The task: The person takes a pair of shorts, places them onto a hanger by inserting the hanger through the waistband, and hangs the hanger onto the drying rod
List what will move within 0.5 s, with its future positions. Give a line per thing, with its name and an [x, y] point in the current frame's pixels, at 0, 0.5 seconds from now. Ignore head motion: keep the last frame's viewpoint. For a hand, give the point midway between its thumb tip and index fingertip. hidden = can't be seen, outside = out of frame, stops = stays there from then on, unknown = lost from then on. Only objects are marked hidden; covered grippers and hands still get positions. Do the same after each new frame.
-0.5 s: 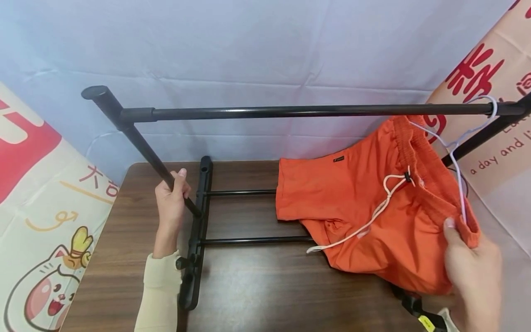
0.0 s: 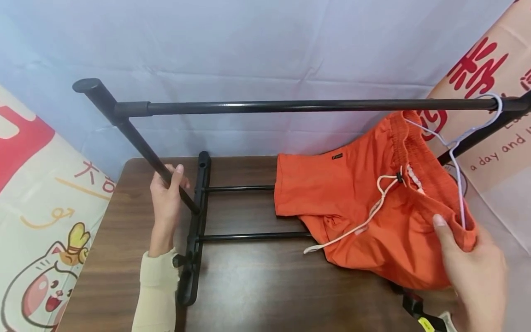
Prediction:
right hand: [457, 218] [473, 217]

